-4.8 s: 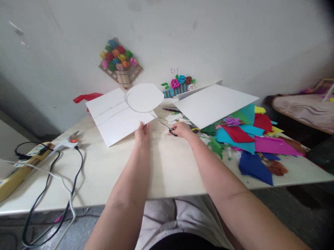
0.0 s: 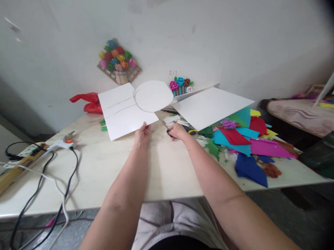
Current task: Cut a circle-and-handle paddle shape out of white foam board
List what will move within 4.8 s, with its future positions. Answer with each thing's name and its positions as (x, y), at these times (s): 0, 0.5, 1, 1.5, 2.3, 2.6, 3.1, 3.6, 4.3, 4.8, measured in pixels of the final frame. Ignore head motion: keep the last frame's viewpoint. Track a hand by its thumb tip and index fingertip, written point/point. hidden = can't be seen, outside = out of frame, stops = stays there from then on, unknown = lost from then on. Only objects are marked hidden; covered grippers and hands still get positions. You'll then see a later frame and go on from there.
white foam board with circle cutout: (134, 108) (131, 110) (137, 108) (141, 107) (141, 110) (140, 111) (142, 110) (143, 111) (144, 112) (149, 112)
left hand: (145, 123)/(142, 121) (143, 124)/(141, 121) (148, 123)/(146, 122) (150, 124)/(147, 121) (148, 124)/(145, 122) (145, 123)/(144, 121) (148, 123)/(146, 121) (148, 124)/(147, 121) (148, 124)/(146, 121) (151, 125)/(150, 121)
right hand: (168, 134)/(168, 135) (164, 132)/(170, 134) (158, 130)/(163, 133) (157, 128)/(162, 131) (156, 130)/(161, 132) (156, 131)/(161, 132) (157, 126)/(163, 125) (156, 127)/(159, 127) (157, 128)/(165, 120) (158, 124)/(168, 121)

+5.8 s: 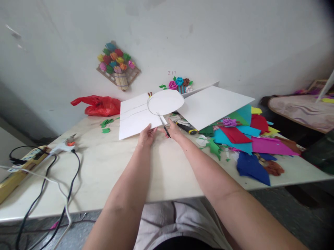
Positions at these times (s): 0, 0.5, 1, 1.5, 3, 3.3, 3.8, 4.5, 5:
white foam board with circle cutout: (148, 112) (152, 111) (151, 112) (151, 112) (152, 109) (143, 109) (128, 112) (149, 109) (156, 109)
black-handled scissors: (164, 126) (167, 125) (166, 125) (165, 125) (166, 125) (166, 126) (165, 127) (166, 133) (166, 133)
left hand: (151, 126)/(150, 123) (154, 126)/(153, 123) (153, 126)/(152, 123) (153, 126)/(152, 122) (153, 126)/(153, 122) (149, 125)/(148, 121) (142, 124)/(140, 122) (150, 124)/(149, 122) (154, 125)/(153, 122)

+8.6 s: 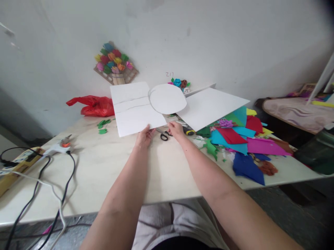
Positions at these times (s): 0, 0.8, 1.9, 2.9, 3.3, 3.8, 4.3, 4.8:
white foam board with circle cutout: (146, 107) (137, 110) (132, 111) (141, 111) (142, 111) (142, 112) (142, 112) (145, 111)
black-handled scissors: (163, 133) (163, 132) (166, 127) (163, 128) stops
left hand: (149, 126)/(147, 121) (145, 125)/(143, 123) (143, 125)/(140, 122) (146, 125)/(144, 124) (147, 125)/(145, 124) (146, 125)/(144, 123) (146, 126)/(145, 123) (148, 127)/(147, 123)
right hand: (168, 124)/(166, 126) (168, 135)/(166, 133) (162, 127)/(167, 131) (158, 127)/(163, 133) (156, 130)/(162, 133) (155, 131)/(161, 134) (155, 130)/(161, 133) (156, 128)/(162, 133)

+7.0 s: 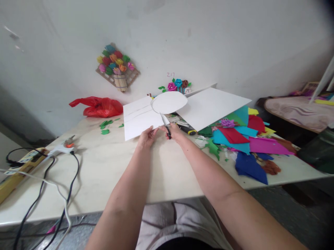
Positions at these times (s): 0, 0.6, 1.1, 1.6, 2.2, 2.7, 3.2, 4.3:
white foam board with circle cutout: (151, 114) (150, 115) (154, 113) (154, 114) (154, 114) (156, 113) (155, 114) (130, 112)
left hand: (152, 128)/(152, 124) (152, 128)/(152, 124) (155, 129)/(156, 125) (154, 128)/(155, 124) (155, 129)/(155, 125) (156, 129)/(156, 125) (154, 128)/(155, 124) (145, 125)/(144, 123)
right hand: (158, 126)/(163, 126) (159, 127)/(171, 120) (161, 125)/(174, 121) (161, 128)/(171, 120) (161, 126)/(173, 119) (161, 127)/(175, 119) (161, 127)/(174, 116) (164, 135)/(169, 135)

